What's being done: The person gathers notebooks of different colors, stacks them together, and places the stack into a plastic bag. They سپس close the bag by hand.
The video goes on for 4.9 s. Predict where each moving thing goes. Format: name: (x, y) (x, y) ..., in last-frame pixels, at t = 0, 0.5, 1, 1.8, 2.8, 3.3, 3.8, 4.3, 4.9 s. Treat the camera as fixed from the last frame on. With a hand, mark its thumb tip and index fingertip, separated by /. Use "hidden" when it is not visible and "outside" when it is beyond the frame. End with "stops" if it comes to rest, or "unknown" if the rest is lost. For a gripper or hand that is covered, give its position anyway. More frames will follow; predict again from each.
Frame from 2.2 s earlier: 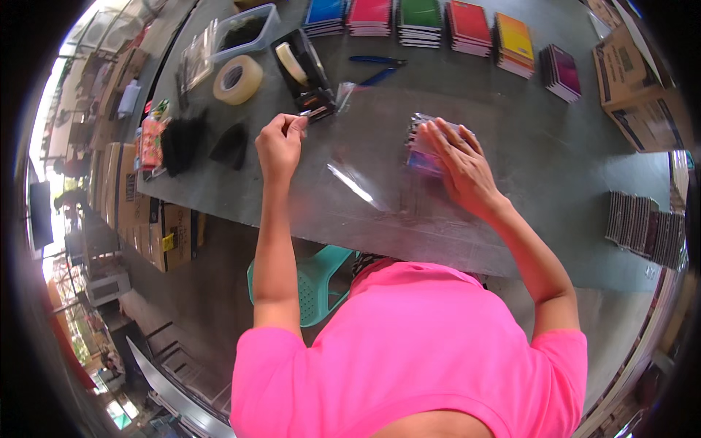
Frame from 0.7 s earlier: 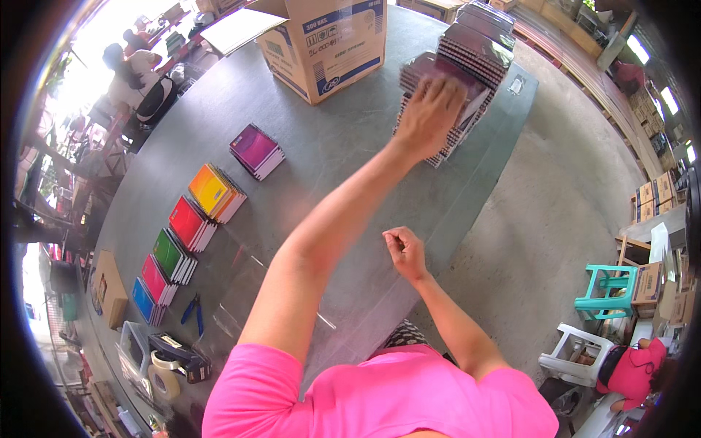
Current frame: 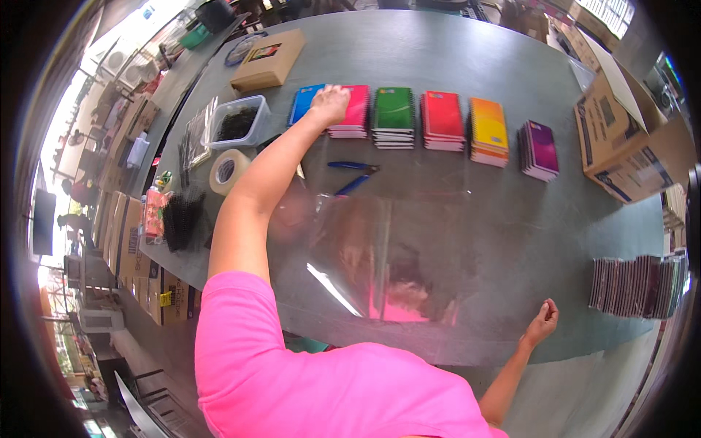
stack of assorted spiral notebooks with blue cover: (307, 102) (376, 149) (409, 180) (389, 193) (428, 207) (437, 218) (459, 231) (475, 241) (500, 248)
left hand: (341, 109)/(343, 101) (375, 178)/(372, 166) (345, 107)/(361, 97) (366, 136)/(367, 119) (408, 150)/(427, 147) (405, 129)/(421, 124) (442, 126)/(448, 123) (484, 144)/(492, 138) (494, 166)/(502, 145)
right hand: (546, 302)/(546, 297) (393, 153)/(383, 155) (430, 163)/(409, 171) (398, 190)/(394, 184) (451, 193)/(435, 190) (462, 208)/(443, 207) (479, 225)/(464, 222) (488, 234)/(473, 234) (518, 250)/(501, 240)

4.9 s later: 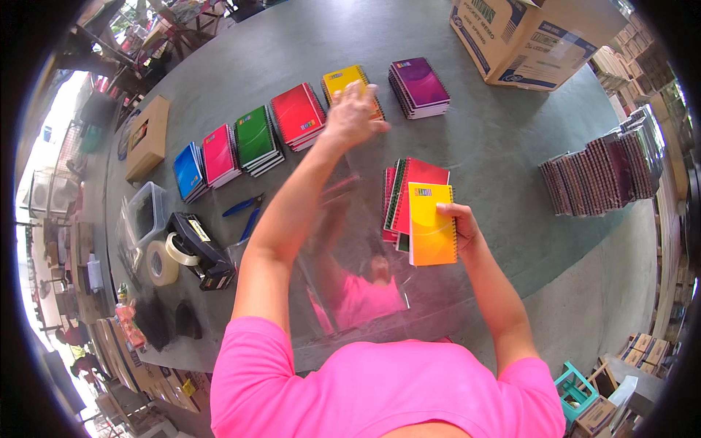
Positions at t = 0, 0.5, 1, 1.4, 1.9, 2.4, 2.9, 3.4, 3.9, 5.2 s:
stack of assorted spiral notebooks with blue cover: (422, 210) (454, 203) (457, 195) (451, 196) (466, 210) (371, 284) (267, 301) (292, 305) (296, 310) (304, 281)
left hand: (377, 130)/(376, 105) (426, 155)/(443, 158) (427, 101)/(419, 84) (382, 112)/(396, 103) (432, 105)/(442, 92) (343, 279)/(366, 263) (312, 306)/(264, 268) (329, 300)/(289, 273) (325, 307)/(297, 275) (327, 284)/(301, 262)
right hand: (442, 203)/(420, 201) (469, 182)/(438, 186) (468, 184)/(447, 187) (477, 174)/(441, 180) (487, 199)/(460, 198) (392, 235)/(373, 235) (300, 313)/(302, 240) (312, 317)/(317, 260) (313, 318)/(317, 267) (309, 256)/(345, 253)

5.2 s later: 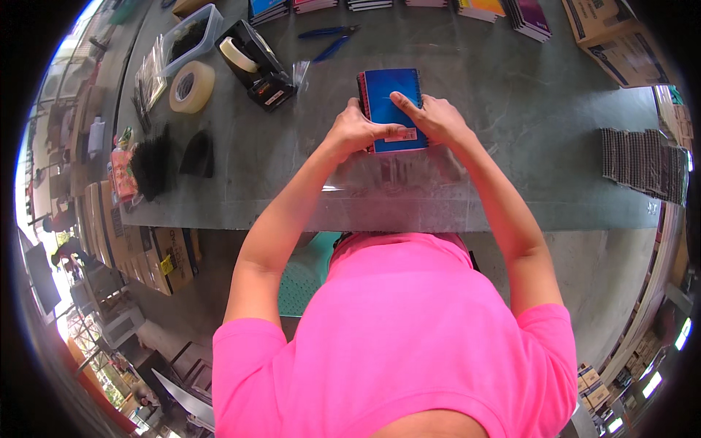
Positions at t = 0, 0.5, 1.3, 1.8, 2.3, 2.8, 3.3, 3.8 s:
clear plastic wrapping sheet: (386, 148) (386, 148) (389, 139) (395, 139) (394, 135) (397, 123) (382, 126) (391, 138)
left hand: (402, 132)/(367, 110) (401, 129)/(359, 110) (401, 185)/(396, 179) (453, 160)/(449, 159) (440, 160)/(440, 155) (446, 169)/(441, 164) (331, 109)/(329, 113) (393, 107)/(398, 93)
right hand: (393, 95)/(417, 116) (391, 98)/(419, 109) (451, 113)/(448, 102) (503, 138)/(497, 143) (475, 148)/(476, 155) (436, 113)/(446, 112) (390, 127)/(395, 114) (470, 116)/(468, 100)

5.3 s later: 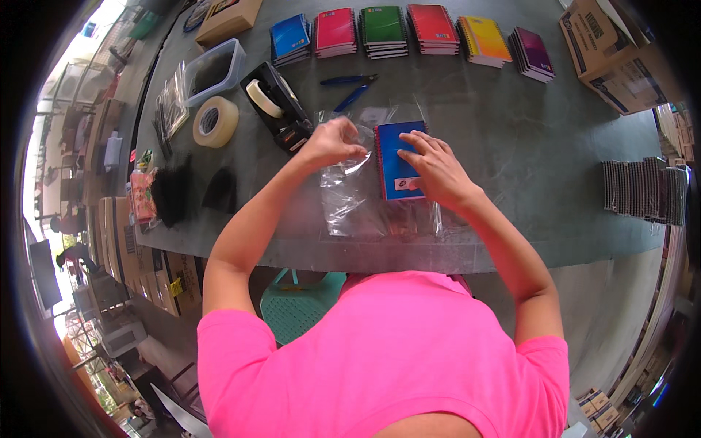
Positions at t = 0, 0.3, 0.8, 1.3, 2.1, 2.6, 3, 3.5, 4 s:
clear plastic wrapping sheet: (381, 175) (382, 172) (400, 167) (406, 163) (409, 165) (411, 162) (413, 162) (410, 164) (406, 165)
blue-handled cutting pliers: (352, 88) (352, 88) (352, 88) (352, 88) (352, 88) (367, 39) (351, 115) stops
left hand: (360, 145)/(352, 137) (366, 150)/(358, 144) (412, 180)/(396, 175) (413, 183)/(395, 180) (349, 137)/(344, 133) (373, 56)/(359, 58) (305, 117)/(294, 126) (287, 152)/(283, 155) (419, 155)/(400, 144)
right hand: (410, 185)/(399, 153) (409, 184)/(396, 145) (408, 184)/(397, 145) (391, 112)/(387, 87) (409, 166)/(417, 162) (417, 190)/(411, 157) (422, 193)/(410, 136) (420, 192)/(413, 127) (413, 196)/(413, 126)

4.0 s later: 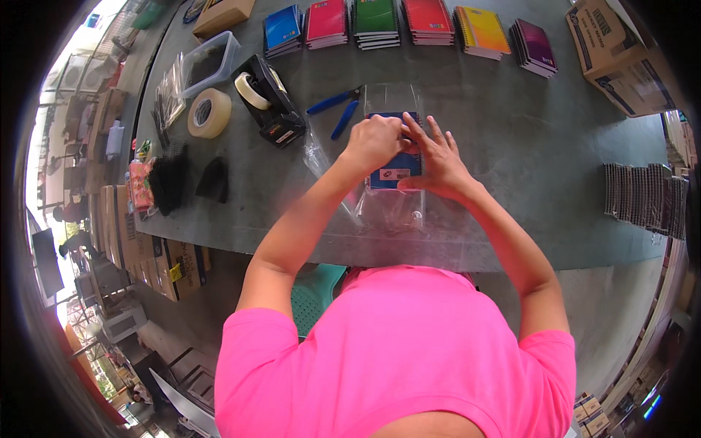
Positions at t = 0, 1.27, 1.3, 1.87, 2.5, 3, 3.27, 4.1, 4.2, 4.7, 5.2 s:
stack of assorted spiral notebooks with blue cover: (394, 155) (412, 149) (412, 149) (410, 151) (411, 150) (411, 157) (409, 159) (404, 154) (409, 150) (407, 151) (413, 155)
clear plastic wrapping sheet: (394, 158) (413, 153) (413, 153) (410, 145) (412, 143) (412, 150) (410, 159) (405, 154) (410, 150) (407, 151) (413, 155)
left hand: (409, 147)/(390, 136) (404, 167)/(382, 123) (409, 172)/(396, 130) (385, 179)/(401, 151) (397, 163)/(407, 149) (400, 144)/(408, 121) (392, 172)/(403, 154) (266, 102)/(267, 115) (278, 115)/(280, 123) (397, 165)/(398, 174) (446, 217)/(441, 209)
right hand: (402, 189)/(404, 118) (430, 169)/(464, 138) (433, 174)/(462, 143) (422, 177)/(414, 154) (421, 173)/(416, 152) (424, 146)/(421, 121) (426, 184)/(414, 158) (421, 169)/(409, 154) (425, 166)/(414, 152) (418, 171)/(411, 140) (406, 150)/(394, 99)

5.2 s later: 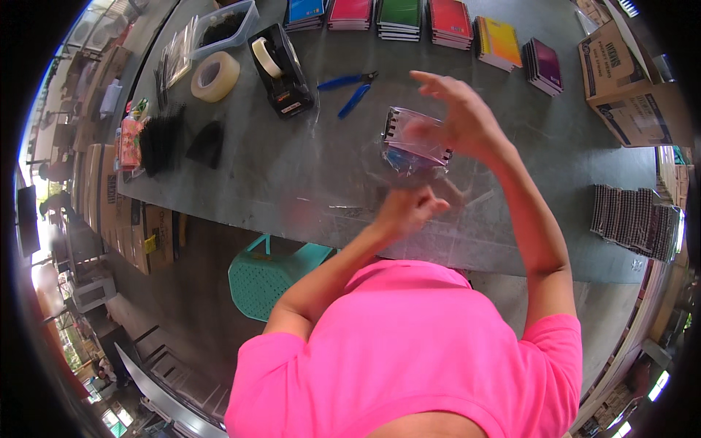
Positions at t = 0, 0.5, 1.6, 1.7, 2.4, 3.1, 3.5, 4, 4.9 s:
left hand: (439, 211)/(434, 203) (416, 146)/(407, 115) (399, 157)/(406, 133) (405, 169)/(410, 153) (402, 151)/(409, 146) (401, 123)/(404, 99) (404, 164)/(412, 145) (403, 142)/(404, 120) (396, 163)/(405, 148)
right hand: (411, 137)/(406, 85) (423, 159)/(436, 114) (447, 163)/(461, 151) (443, 177)/(457, 160) (423, 176)/(411, 155) (420, 183)/(412, 165) (415, 174)/(416, 161) (419, 147)/(425, 123) (422, 170)/(417, 150)

